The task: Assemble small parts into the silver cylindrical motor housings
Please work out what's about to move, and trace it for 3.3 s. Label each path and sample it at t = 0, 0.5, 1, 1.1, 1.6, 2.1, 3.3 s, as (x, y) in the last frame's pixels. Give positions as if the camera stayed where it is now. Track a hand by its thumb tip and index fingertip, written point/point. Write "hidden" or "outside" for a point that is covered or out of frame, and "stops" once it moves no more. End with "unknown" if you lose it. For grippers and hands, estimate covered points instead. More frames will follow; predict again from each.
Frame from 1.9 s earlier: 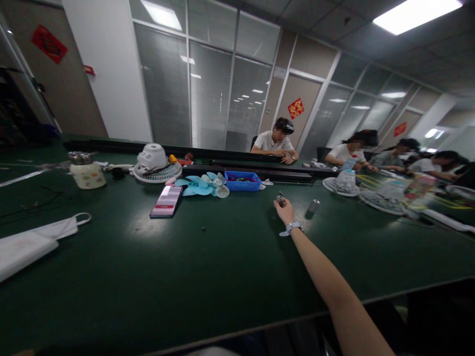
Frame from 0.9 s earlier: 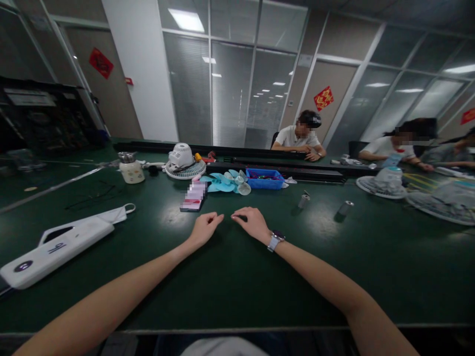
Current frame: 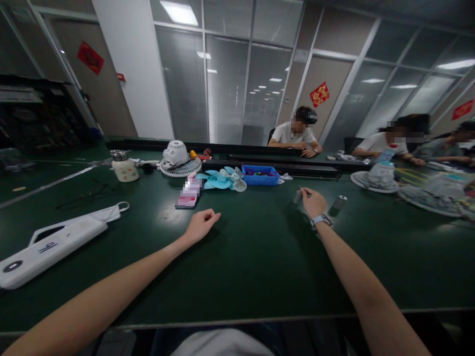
silver cylindrical motor housing: (298, 197) (301, 196) (249, 214) (237, 222) (237, 223) (263, 204) (291, 197)
left hand: (221, 214)/(212, 224) (221, 216)/(213, 225) (224, 217)/(223, 221) (228, 220)/(229, 214) (235, 212)/(236, 212) (224, 218)/(224, 210) (223, 215)/(221, 212)
right hand: (303, 189)/(303, 189) (296, 194)/(301, 189) (246, 220)/(247, 210) (235, 231)/(235, 218) (232, 233)/(233, 221) (258, 206)/(261, 199) (265, 217)/(269, 224)

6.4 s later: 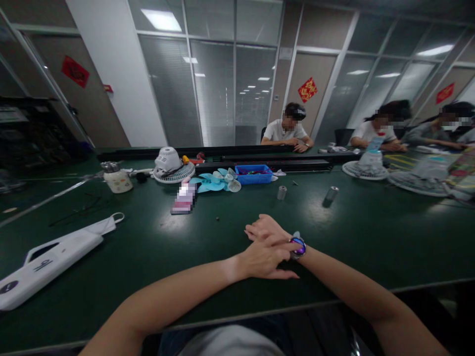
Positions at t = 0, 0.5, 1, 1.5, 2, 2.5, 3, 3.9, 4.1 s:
silver cylindrical motor housing: (282, 193) (282, 193) (282, 193) (282, 193) (282, 193) (282, 193) (245, 212) (230, 224) (244, 213)
left hand: (297, 281)/(287, 261) (299, 283)/(284, 264) (273, 237)/(253, 236) (201, 207)/(194, 223) (204, 210)/(196, 225) (205, 211)/(197, 225) (214, 215)/(210, 221) (219, 226)/(219, 224) (219, 227)/(220, 221)

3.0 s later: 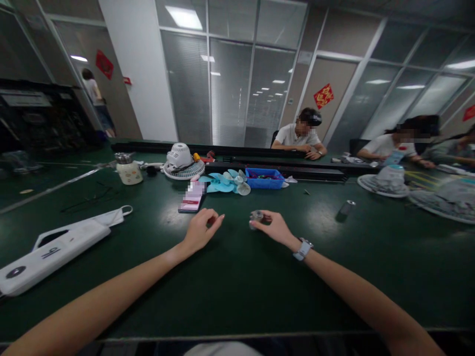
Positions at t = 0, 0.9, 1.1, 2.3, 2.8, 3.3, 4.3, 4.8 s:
silver cylindrical motor housing: (256, 219) (240, 230) (254, 220) (296, 203) (296, 203) (296, 203) (298, 203) (259, 204)
left hand: (224, 219)/(220, 225) (227, 231)/(228, 229) (227, 231)/(228, 225) (218, 217)/(218, 218) (218, 216)/(218, 218) (223, 215)/(222, 219) unknown
right hand: (255, 223)/(254, 213) (235, 242)/(235, 228) (250, 222)/(251, 215) (249, 218)/(249, 215) (298, 195)/(297, 195) (298, 195)/(298, 196) (293, 203)/(298, 202) (257, 209)/(256, 203)

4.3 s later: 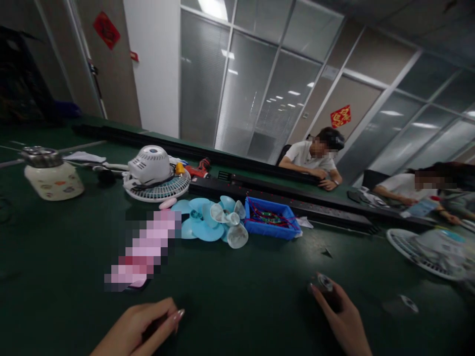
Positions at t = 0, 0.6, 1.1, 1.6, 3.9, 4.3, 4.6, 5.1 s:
silver cylindrical motor housing: (321, 285) (260, 301) (228, 324) (228, 323) (298, 258) stops
right hand: (315, 289)/(319, 278) (254, 316)/(254, 289) (216, 345)/(224, 319) (215, 352)/(223, 315) (306, 248)/(299, 242) (307, 252)/(300, 246) (308, 253)/(300, 248) (294, 258)/(300, 245)

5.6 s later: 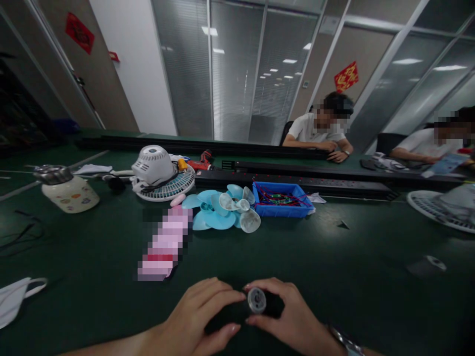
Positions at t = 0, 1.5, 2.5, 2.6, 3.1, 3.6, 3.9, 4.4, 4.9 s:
silver cylindrical motor housing: (256, 301) (320, 232) (317, 232) (317, 232) (317, 232) (319, 232) (261, 279) (253, 292) (253, 292)
left hand: (234, 324)/(245, 299) (221, 266)/(215, 285) (225, 268)/(213, 288) (225, 269)/(213, 289) (226, 272)/(214, 292) (225, 271)/(213, 291) (226, 272)/(215, 292) (255, 291)/(261, 286) (226, 285)/(233, 283)
right hand: (246, 328)/(243, 292) (312, 231)/(323, 220) (330, 224)/(327, 220) (329, 225)/(326, 222) (325, 226)/(321, 223) (311, 235)/(312, 224) (256, 291)/(251, 268) (245, 308)/(242, 289) (244, 316)/(239, 283)

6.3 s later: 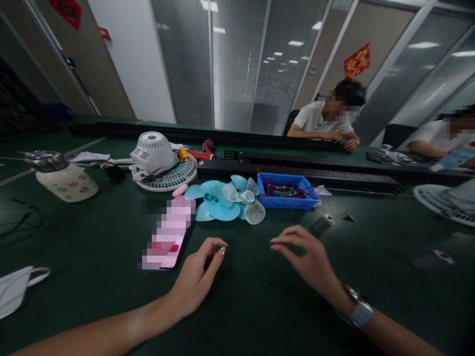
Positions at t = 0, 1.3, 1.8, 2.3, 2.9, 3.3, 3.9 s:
silver cylindrical motor housing: (322, 225) (325, 223) (269, 279) (272, 280) (271, 281) (271, 274) (331, 222)
left hand: (223, 251)/(225, 247) (227, 255)/(227, 250) (237, 269)/(237, 255) (261, 270)/(263, 277) (261, 267)/(262, 269) (232, 272)/(236, 268) (221, 248)/(221, 242)
right hand: (274, 247)/(271, 242) (320, 223)/(325, 210) (259, 301)/(257, 268) (260, 304)/(257, 272) (259, 304)/(257, 274) (265, 287)/(262, 262) (321, 223)/(336, 213)

